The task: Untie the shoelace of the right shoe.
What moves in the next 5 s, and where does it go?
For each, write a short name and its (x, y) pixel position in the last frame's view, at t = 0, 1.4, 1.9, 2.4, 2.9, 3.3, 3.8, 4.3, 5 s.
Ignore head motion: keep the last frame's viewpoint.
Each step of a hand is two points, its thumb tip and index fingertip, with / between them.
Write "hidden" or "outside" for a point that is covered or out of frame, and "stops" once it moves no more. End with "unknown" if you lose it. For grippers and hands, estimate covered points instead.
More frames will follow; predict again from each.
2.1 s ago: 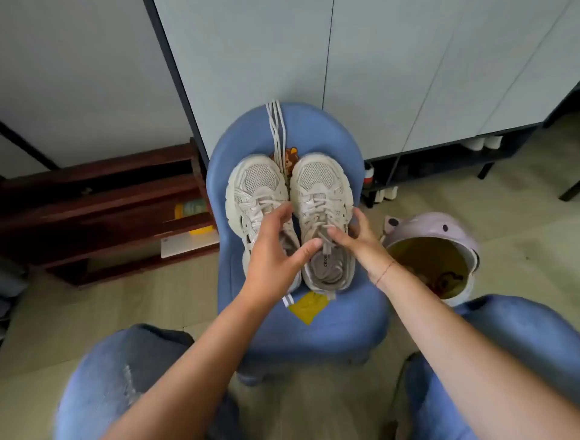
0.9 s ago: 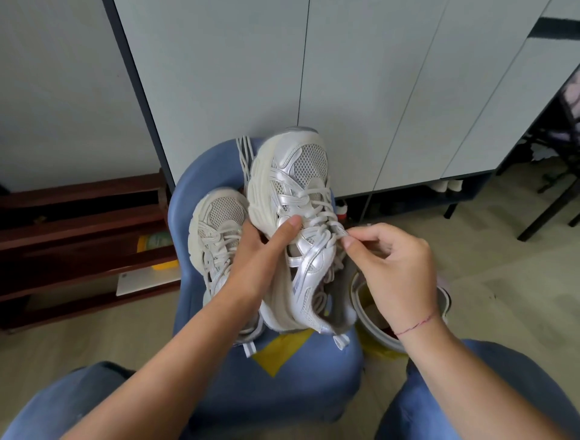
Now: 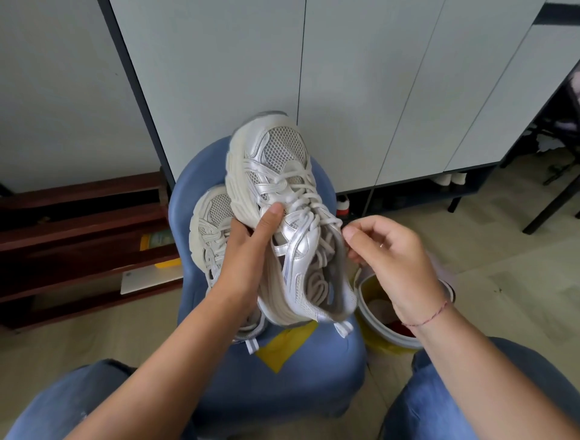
white and silver sneaker: (292, 220) (297, 236) (299, 241) (296, 244) stops
white shoelace: (319, 214) (330, 227) (332, 230) (333, 230) (334, 233) (340, 229) (340, 230) (332, 234) (333, 236)
left hand: (284, 204)/(269, 189) (293, 217)/(287, 207) (295, 222)/(287, 209) (292, 223)/(288, 214) (294, 225)/(287, 212) (289, 222)/(291, 213) (290, 223)/(288, 215) stops
right hand: (344, 232)/(341, 235) (355, 216)/(352, 220) (352, 224)/(348, 245) (342, 233)/(344, 251) (354, 225)/(353, 250) (381, 206)/(390, 228) (351, 226)/(355, 248) (341, 234)/(340, 253) (350, 230)/(350, 248)

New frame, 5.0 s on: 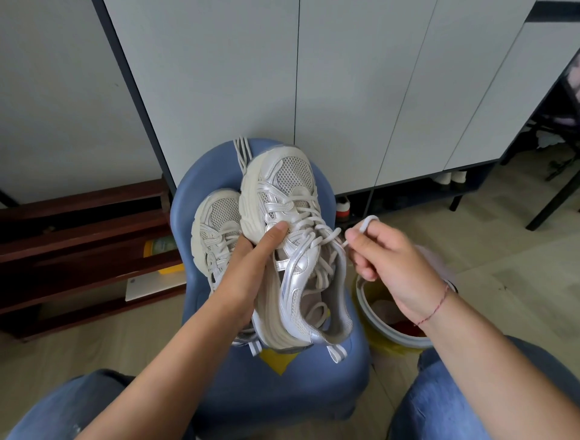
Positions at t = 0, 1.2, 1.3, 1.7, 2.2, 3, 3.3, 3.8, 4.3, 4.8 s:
white shoelace: (332, 236) (320, 240) (325, 239) (318, 240) (320, 242) (334, 245) (330, 250) stops
left hand: (289, 223)/(286, 217) (293, 219)/(285, 219) (288, 217)/(286, 216) (297, 218)/(282, 213) (293, 214)/(271, 208) (292, 216)/(278, 217) (292, 219)/(279, 215) (292, 215)/(273, 211) (292, 216)/(278, 213) (293, 218)/(281, 214)
right hand: (349, 230)/(349, 247) (320, 253)/(324, 259) (336, 229)/(333, 240) (312, 247)/(334, 259) (320, 244)/(334, 255) (352, 214)/(359, 232) (343, 235)/(340, 234) (376, 207)/(378, 219) (367, 209)/(370, 225) (335, 227)/(343, 244)

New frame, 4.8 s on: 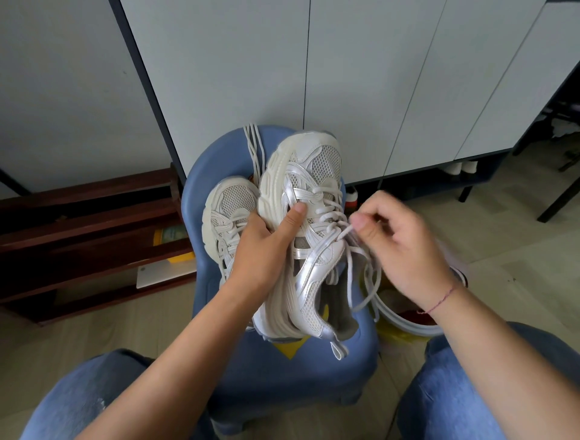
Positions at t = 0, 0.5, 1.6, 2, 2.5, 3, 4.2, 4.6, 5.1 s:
white and silver sneaker: (306, 233) (307, 229) (304, 232) (304, 233) (302, 232) (301, 232) (300, 233) (296, 231) (294, 229)
white shoelace: (347, 236) (343, 233) (338, 224) (341, 224) (343, 221) (341, 219) (335, 227) (333, 225) (336, 230)
right hand: (349, 211)/(356, 230) (348, 225)/(346, 226) (347, 221)/(348, 228) (367, 199)/(371, 233) (397, 184)/(403, 210) (379, 196)/(383, 225) (347, 220)/(351, 239) (347, 216)/(351, 247) (361, 213)/(366, 242)

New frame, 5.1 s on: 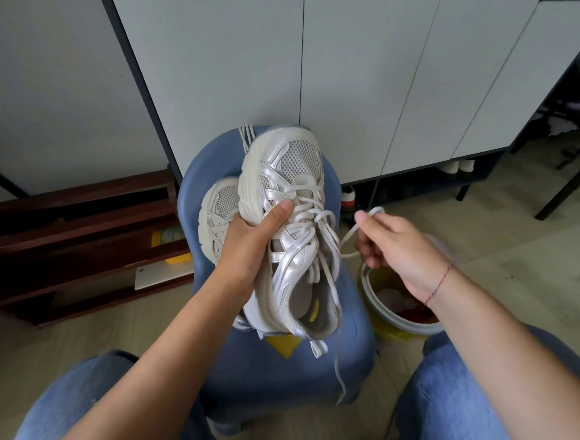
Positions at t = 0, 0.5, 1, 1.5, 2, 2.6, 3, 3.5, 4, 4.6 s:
white and silver sneaker: (289, 229) (301, 243) stops
white shoelace: (331, 230) (319, 240) (319, 243) (324, 240) (324, 237) (321, 237) (337, 235) (335, 237) (325, 236) (332, 240)
left hand: (292, 206)/(286, 201) (316, 213)/(301, 206) (315, 219)/(300, 210) (316, 219)/(301, 206) (319, 217)/(299, 205) (320, 217)/(301, 206) (312, 215)/(301, 203) (318, 216)/(298, 206) (319, 218)/(296, 207) (313, 218)/(299, 206)
right hand: (355, 212)/(360, 240) (322, 246)/(317, 236) (324, 239)/(325, 243) (312, 242)/(333, 245) (323, 234)/(335, 242) (325, 230)/(335, 240) (371, 191)/(378, 214) (346, 207)/(357, 225) (321, 239)/(339, 246) (337, 229)/(338, 230)

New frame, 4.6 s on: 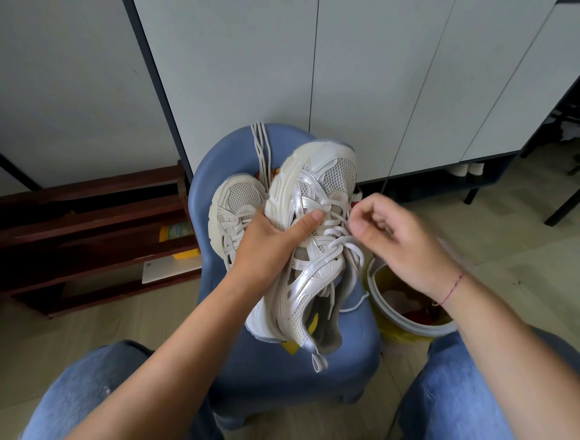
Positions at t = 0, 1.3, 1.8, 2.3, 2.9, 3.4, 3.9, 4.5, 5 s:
white and silver sneaker: (312, 242) (312, 243) (311, 238) (307, 230) (304, 229) (308, 230) (311, 231) (317, 235) (312, 233)
white shoelace: (343, 237) (334, 233) (339, 230) (342, 220) (335, 218) (334, 223) (343, 219) (349, 219) (341, 217)
left hand: (324, 215)/(309, 203) (328, 215)/(313, 205) (319, 209)/(311, 202) (309, 200)/(304, 192) (313, 200)/(297, 189) (321, 203)/(296, 187) (319, 206)/(312, 193) (318, 205)/(317, 198) (317, 201)/(310, 194)
right hand: (348, 226)/(349, 227) (329, 242)/(341, 236) (348, 213)/(346, 234) (357, 209)/(352, 215) (357, 209)/(358, 186) (336, 224)/(342, 221) (352, 209)/(347, 218) (373, 202)/(370, 196) (349, 212)/(354, 231)

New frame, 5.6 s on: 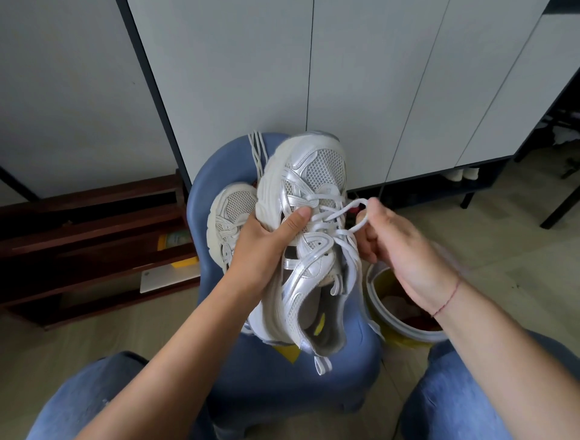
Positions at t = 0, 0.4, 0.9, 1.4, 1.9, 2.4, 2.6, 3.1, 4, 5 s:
white shoelace: (340, 220) (344, 221) (343, 220) (339, 220) (346, 220) (345, 226) (353, 230) (340, 229) stops
right hand: (362, 198)/(361, 243) (377, 201)/(379, 224) (347, 210)/(349, 239) (386, 192)/(374, 229) (421, 178)/(425, 198) (363, 210)/(365, 236) (432, 181)/(432, 201) (351, 218)/(352, 238) (350, 215)/(350, 237) (362, 210)/(351, 229)

